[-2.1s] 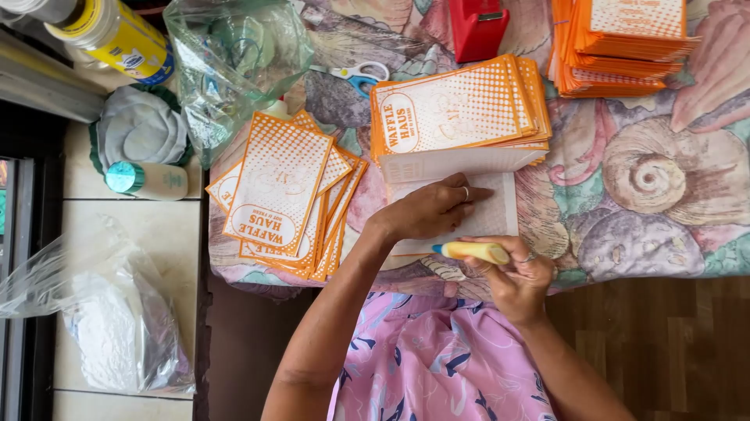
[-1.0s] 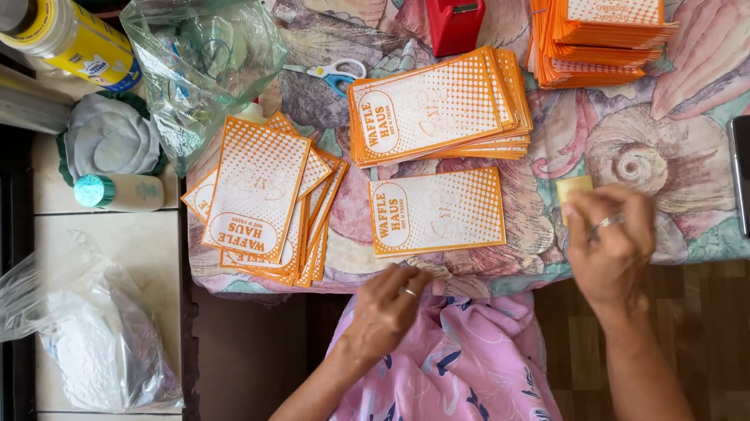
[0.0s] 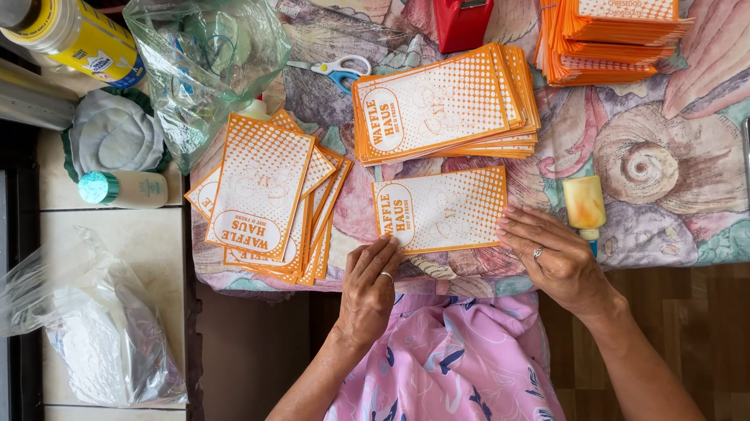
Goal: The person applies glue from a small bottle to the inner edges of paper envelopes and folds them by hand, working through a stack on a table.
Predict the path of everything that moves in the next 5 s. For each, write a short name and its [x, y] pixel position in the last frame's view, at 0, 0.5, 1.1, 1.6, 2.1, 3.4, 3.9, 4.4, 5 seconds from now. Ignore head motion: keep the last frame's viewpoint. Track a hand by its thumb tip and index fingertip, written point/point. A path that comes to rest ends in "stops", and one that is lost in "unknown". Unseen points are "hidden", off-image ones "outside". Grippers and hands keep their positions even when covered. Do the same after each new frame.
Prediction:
orange and white Waffle Haus envelope: [441, 210] [442, 210] [438, 212] [440, 210] [440, 211] [256, 190] stops
orange and white Waffle Haus envelope: [434, 105] [434, 105] [434, 105] [434, 105] [434, 105] [434, 205] [438, 208] [433, 213] [432, 212]
left hand: [391, 263]/[403, 254] [399, 266]/[405, 255] [464, 214]/[465, 174] [428, 218]/[369, 173] [470, 273]/[392, 185] [431, 243]/[438, 232] [447, 234]/[432, 235] [493, 290]/[498, 280] [456, 222]/[458, 193]
right hand: [502, 239]/[495, 237] [473, 225]/[466, 188] [484, 241]/[476, 176] [469, 242]/[492, 164] [533, 230]/[508, 195] [475, 241]/[455, 238] [524, 224]/[522, 221] [503, 230]/[461, 197] [541, 218]/[541, 195]

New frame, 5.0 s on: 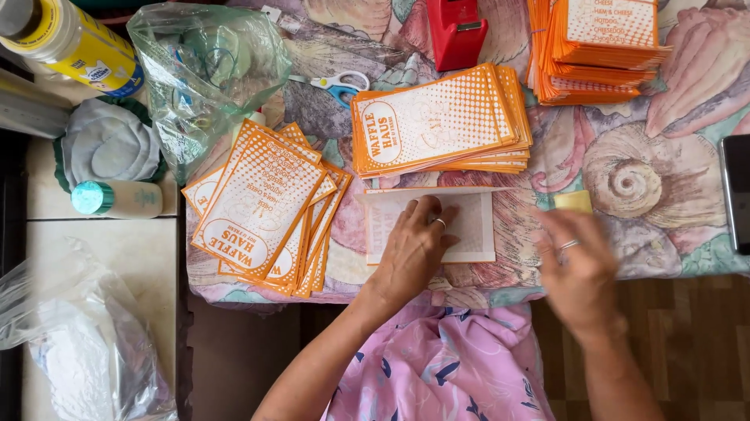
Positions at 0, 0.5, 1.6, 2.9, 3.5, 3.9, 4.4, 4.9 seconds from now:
orange and white Waffle Haus envelope: [430, 225] [432, 225] [432, 221] [431, 245] stops
left hand: [454, 235]/[455, 206] [393, 263]/[375, 275] [409, 269]/[408, 249] [388, 297]/[400, 286] [387, 299]/[400, 287] [390, 298]/[399, 288] [400, 290]/[413, 280] [398, 302]/[415, 286]
right hand: [537, 232]/[537, 209] [421, 290]/[419, 260] [422, 269]/[418, 254] [439, 292]/[426, 285] [436, 292]/[428, 286] [438, 292]/[427, 287] [429, 285]/[426, 278] [452, 291]/[441, 285]

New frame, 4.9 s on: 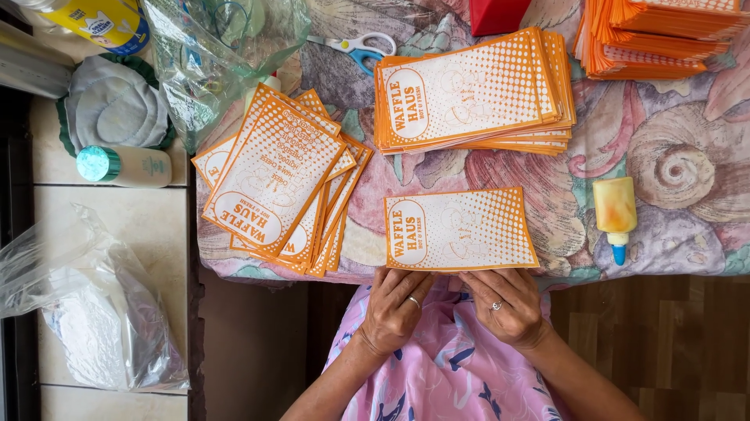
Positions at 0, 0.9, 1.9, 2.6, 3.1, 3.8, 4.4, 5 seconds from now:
orange and white Waffle Haus envelope: [458, 230] [459, 225] [461, 215] [461, 214] [460, 225] stops
left hand: [416, 287]/[435, 272] [427, 275]/[435, 263] [440, 257]/[441, 245] [430, 264]/[427, 259] [412, 272]/[404, 269] [402, 262]/[386, 270] stops
right hand: [475, 279]/[463, 271] [462, 269]/[460, 260] [501, 262]/[504, 249] [473, 261]/[459, 250] [477, 268]/[466, 269] [468, 271]/[478, 270] [472, 269]/[482, 270] [469, 264]/[477, 262]

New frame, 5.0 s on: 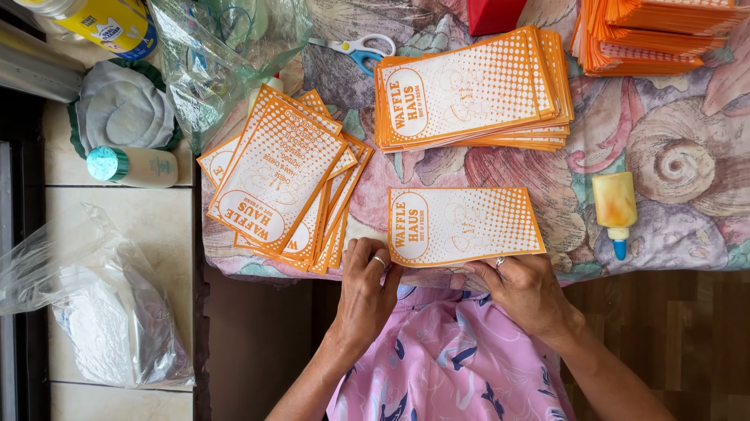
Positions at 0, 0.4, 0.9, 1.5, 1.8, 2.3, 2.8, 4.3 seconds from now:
left hand: [401, 261]/[390, 274] [402, 255]/[388, 267] [405, 257]/[390, 267] [402, 257]/[392, 267] [403, 260]/[388, 268] [399, 256]/[387, 257] [384, 255]/[391, 265] [384, 270]/[361, 243]
right hand: [471, 263]/[480, 261] [478, 261]/[491, 267] [468, 253]/[485, 263] [475, 259]/[484, 260] [470, 256]/[461, 254] [467, 269]/[425, 263] [535, 271]/[511, 262] [493, 288]/[456, 268]

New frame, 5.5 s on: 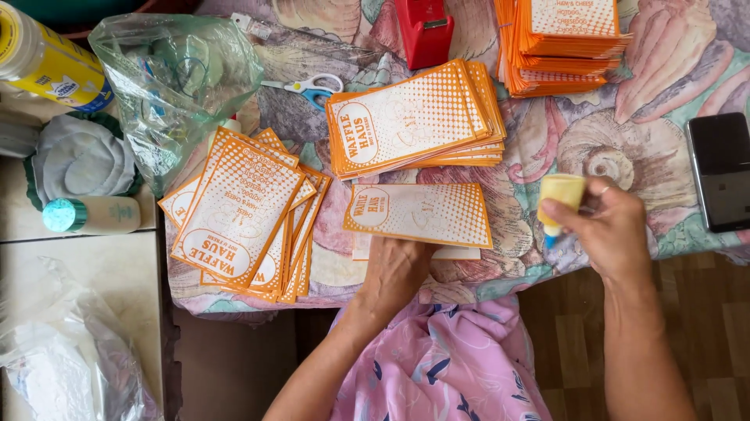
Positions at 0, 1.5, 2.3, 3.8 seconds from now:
small yellow glue bottle with blue tip: [559, 205] [526, 234] [413, 258] [542, 214]
left hand: [431, 236]/[427, 234] [452, 239]/[456, 185] [426, 201]/[438, 219] [363, 264]/[378, 256]
right hand: [546, 209]/[557, 186] [524, 236]/[537, 224] [409, 263]/[413, 247] [475, 254]/[465, 257]

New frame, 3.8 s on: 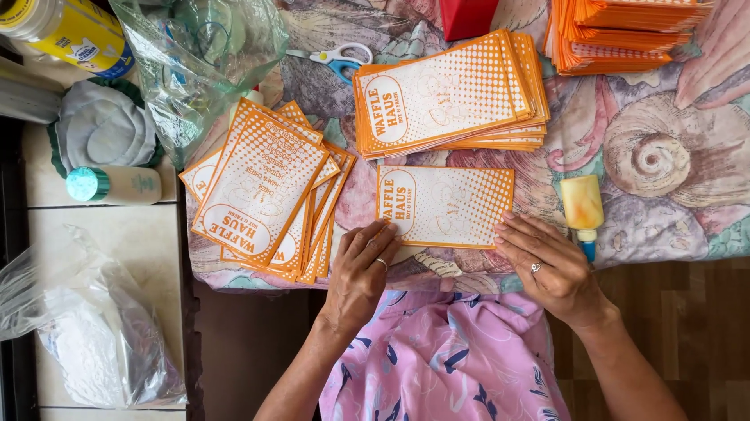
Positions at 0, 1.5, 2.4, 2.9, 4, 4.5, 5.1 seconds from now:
orange and white Waffle Haus envelope: [445, 207] [443, 207] [444, 214] [427, 269] [263, 185] stops
orange and white Waffle Haus envelope: [435, 95] [435, 95] [435, 95] [427, 127] [437, 212] [437, 215] [432, 211]
left hand: [384, 249]/[400, 241] [484, 235]/[492, 201] [450, 231]/[397, 191] [426, 286]/[443, 258] [438, 243]/[439, 246] [442, 205]/[430, 210] [472, 220]/[466, 185]
right hand: [505, 244]/[493, 247] [500, 253]/[499, 178] [505, 258]/[501, 183] [495, 149]/[456, 122] [536, 226]/[521, 204] [506, 229]/[460, 223] [571, 206]/[609, 169]

